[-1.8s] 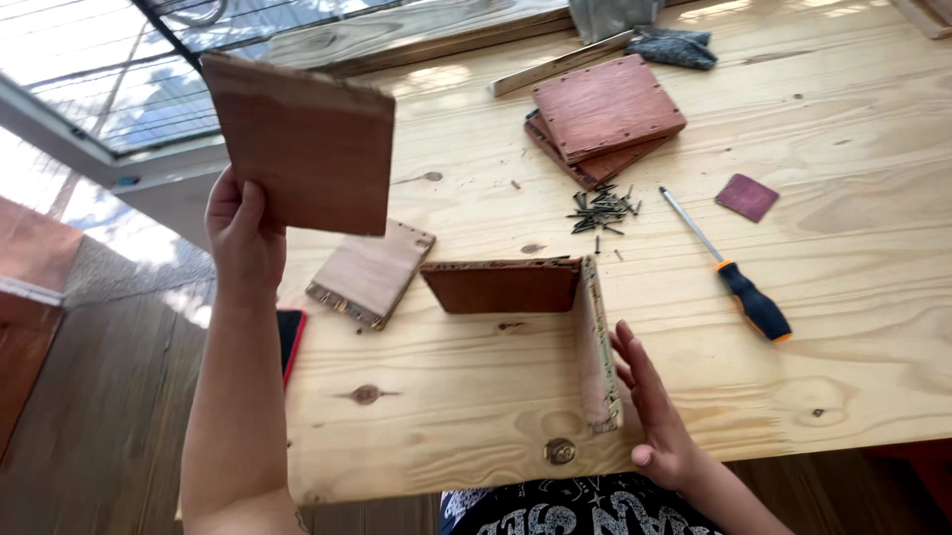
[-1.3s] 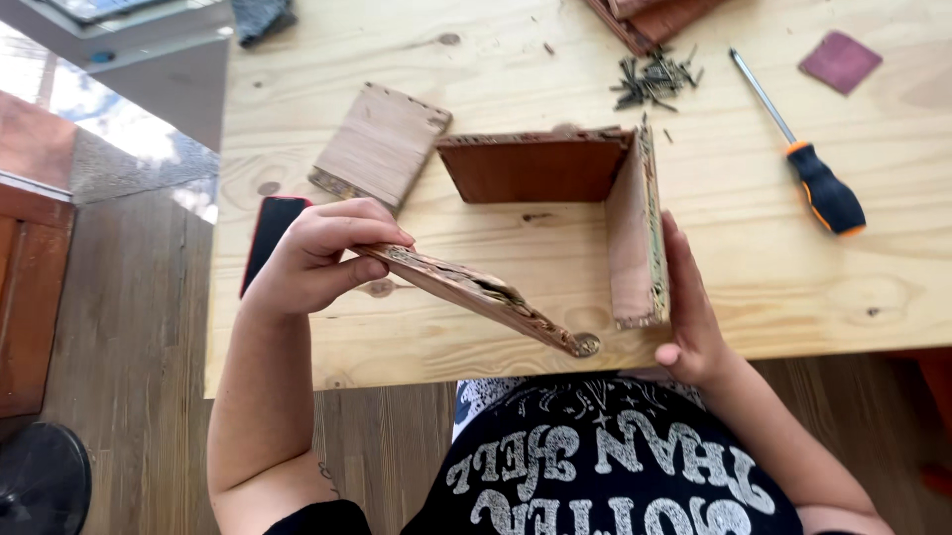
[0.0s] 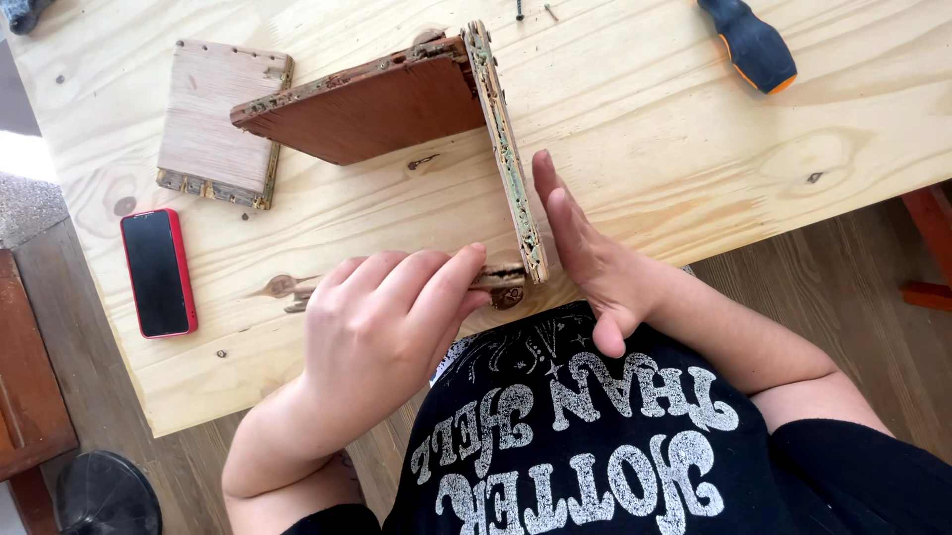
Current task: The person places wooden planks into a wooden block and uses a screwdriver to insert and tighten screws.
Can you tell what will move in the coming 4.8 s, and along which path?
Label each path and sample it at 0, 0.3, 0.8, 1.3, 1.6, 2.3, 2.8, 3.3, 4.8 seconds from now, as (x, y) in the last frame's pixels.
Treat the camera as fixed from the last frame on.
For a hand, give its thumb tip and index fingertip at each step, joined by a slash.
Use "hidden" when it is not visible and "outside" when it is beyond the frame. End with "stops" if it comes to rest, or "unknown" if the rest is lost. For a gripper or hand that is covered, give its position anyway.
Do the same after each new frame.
reddish wooden plank with ragged edge: (409, 287) (419, 294) (419, 295) (418, 295) (414, 292) (408, 288) (402, 308) (405, 310) (451, 295)
left hand: (489, 286)/(474, 257) (511, 287)/(489, 258) (510, 290)/(491, 251) (515, 275)/(548, 256) (508, 267)/(547, 252) (519, 268)/(546, 251) (525, 279)/(550, 263) (513, 281)/(548, 260) (533, 277)/(571, 258)
right hand: (615, 357)/(553, 198) (605, 364)/(545, 205) (572, 256)/(571, 225) (557, 264)/(561, 262) (649, 198)/(644, 206) (699, 315)/(719, 351) outside outside (573, 309)/(579, 258)

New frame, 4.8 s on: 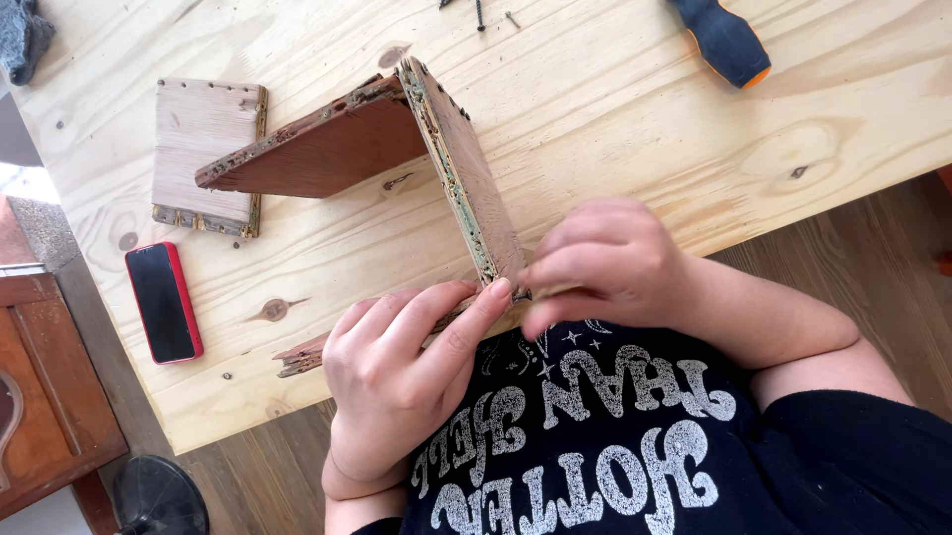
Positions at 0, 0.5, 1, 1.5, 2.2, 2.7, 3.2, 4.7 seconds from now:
reddish wooden plank with ragged edge: (384, 331) (375, 340) (366, 335) (369, 336) (366, 337) (359, 337) (357, 338) (339, 376)
black and orange screwdriver: (686, 3) outside (884, 162) (834, 235) (806, 228) (803, 211) (778, 215) (590, 71)
dark metal screw: (521, 294) (513, 302) (513, 302) (513, 302) (512, 304) (502, 306) (509, 309) hidden
left hand: (467, 309)/(506, 288) (461, 318)/(502, 292) (459, 317)/(493, 295) (468, 319)/(490, 300) (462, 323)/(491, 299) (477, 318)/(485, 299) (481, 317)/(487, 296) (444, 345)/(477, 320)
right hand: (524, 333)/(527, 282) (704, 77)/(728, 11) outside outside/(931, 242) outside/(937, 173) outside/(909, 150) outside/(898, 150) outside

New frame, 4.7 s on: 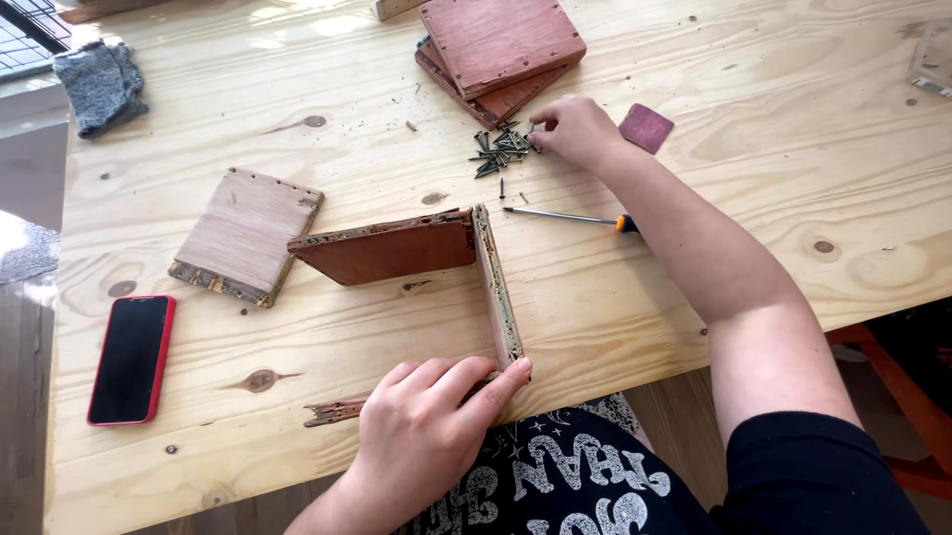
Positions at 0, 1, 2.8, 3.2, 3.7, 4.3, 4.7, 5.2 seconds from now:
reddish wooden plank with ragged edge: (405, 398) (465, 360) (444, 369) (434, 366) (445, 365) (439, 362) (448, 356) (446, 355)
black and orange screwdriver: (622, 223) (622, 223) (621, 161) (770, 166) (709, 207) (719, 241) (711, 336) (699, 334)
dark metal screw: (531, 128) (562, 344) (546, 356) stops
dark metal screw: (501, 189) (501, 189) (501, 189) (532, 180) (581, 167) (528, 195) stops
left hand: (495, 381)/(524, 364) (518, 357)/(551, 347) (512, 360)/(547, 343) stops
right hand: (530, 137)/(531, 120) (590, 354)/(570, 351) (650, 164)/(652, 140) (789, 151)/(768, 149) (795, 214)/(799, 215) (813, 248)/(793, 244) (801, 308)/(792, 303) (792, 310)/(783, 300)

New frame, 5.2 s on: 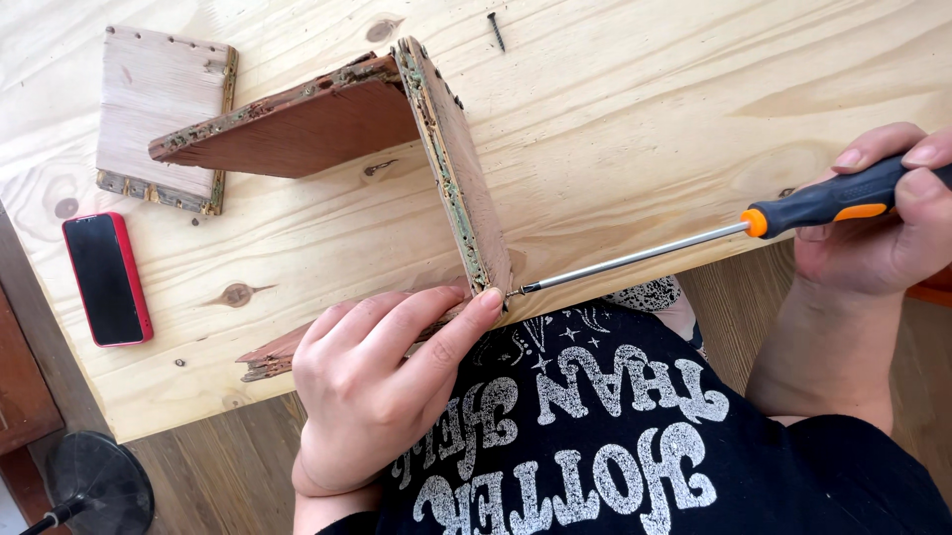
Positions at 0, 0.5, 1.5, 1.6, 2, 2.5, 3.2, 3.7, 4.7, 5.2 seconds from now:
reddish wooden plank with ragged edge: (355, 334) (357, 332) (348, 340) (345, 342) (349, 348) (346, 346) (349, 340) (338, 354) (342, 374) (336, 375)
black and orange screwdriver: (756, 223) (761, 225) (773, 233) (763, 225) (756, 224) (765, 228) (753, 225) (750, 54) outside outside
dark metal screw: (495, 31) (495, 31) (495, 31) (495, 31) (495, 31) (495, 31) (495, 31) (495, 31) (457, 57) (443, 66)
left hand: (462, 318)/(495, 295) (478, 314)/(498, 294) (485, 323)/(495, 302) (478, 326)/(497, 303) (482, 333)/(497, 308) (454, 328)/(496, 306) (462, 321)/(496, 303) (448, 334)/(492, 305) (442, 347)/(499, 322) (443, 344)/(494, 317)
right hand: (918, 176)/(907, 160) outside/(877, 140) outside/(914, 161) outside/(942, 115) outside/(933, 112) outside (941, 165)/(902, 134) (875, 99)/(938, 39) (511, 16)/(521, 9) (518, 45)/(511, 38)

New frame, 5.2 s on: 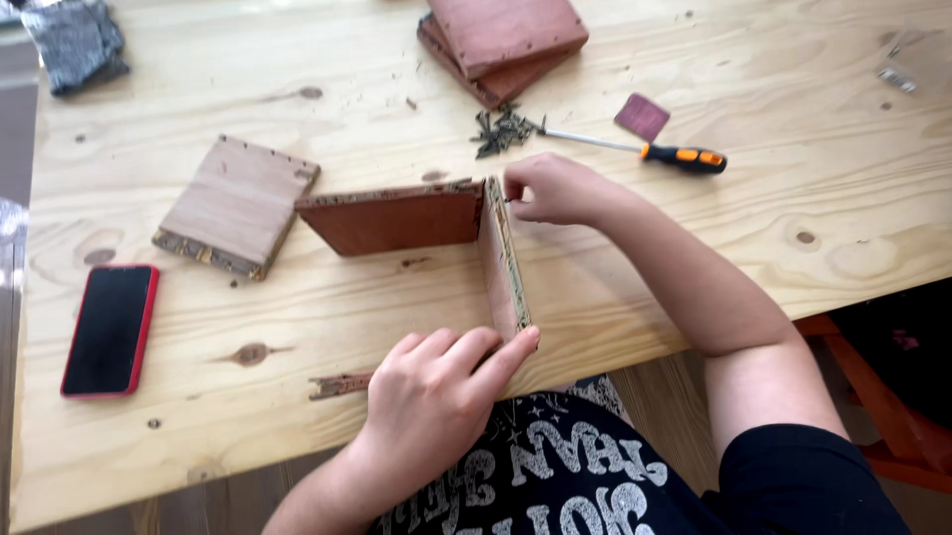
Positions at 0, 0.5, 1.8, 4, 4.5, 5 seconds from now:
reddish wooden plank with ragged edge: (412, 372) (416, 372) (438, 365) (421, 378) stops
black and orange screwdriver: (647, 152) (647, 152) (647, 152) (647, 152) (649, 188) (669, 162)
dark metal screw: (507, 199) (555, 323) (529, 352) (520, 353) stops
left hand: (493, 354)/(533, 334) (500, 355)/(508, 341) (526, 351)/(500, 348) (514, 361)/(494, 356) stops
right hand: (521, 207)/(517, 203) (565, 324)/(575, 313) (518, 353)/(528, 350) (713, 136)/(718, 139) (664, 219)/(684, 195) (704, 151)/(724, 147)

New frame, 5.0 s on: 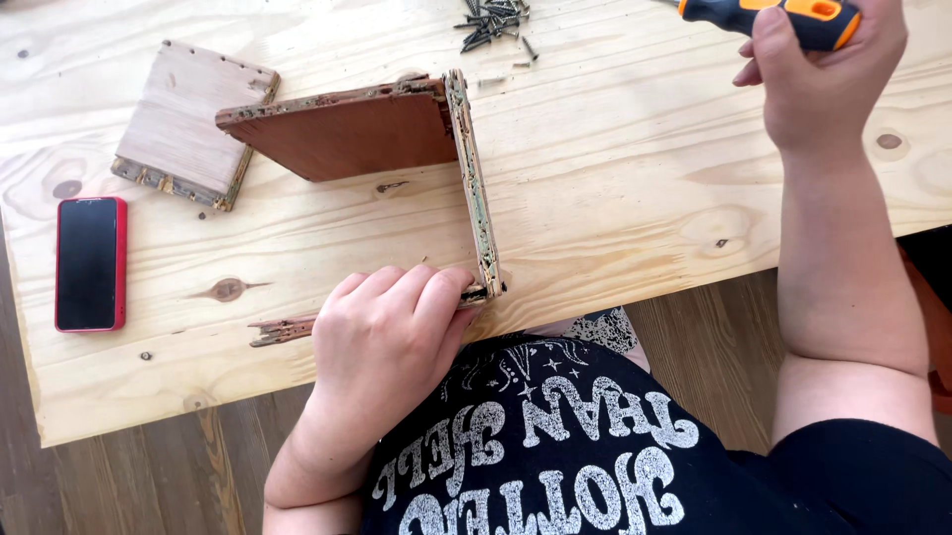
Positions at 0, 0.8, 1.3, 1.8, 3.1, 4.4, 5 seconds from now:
reddish wooden plank with ragged edge: (367, 314) (369, 293) (371, 297) (367, 301) (363, 306) (371, 305) (371, 302)
black and orange screwdriver: (686, 6) (679, 281) (664, 290) (657, 294) (663, 265) (655, 245) (653, 242)
right hand: (768, 3)/outside (791, 273)/(759, 267) (767, 285)/(737, 280) (751, 288)/(721, 289) (777, 266)/(780, 238) (706, 266)/(763, 207) (708, 235)/(726, 226)

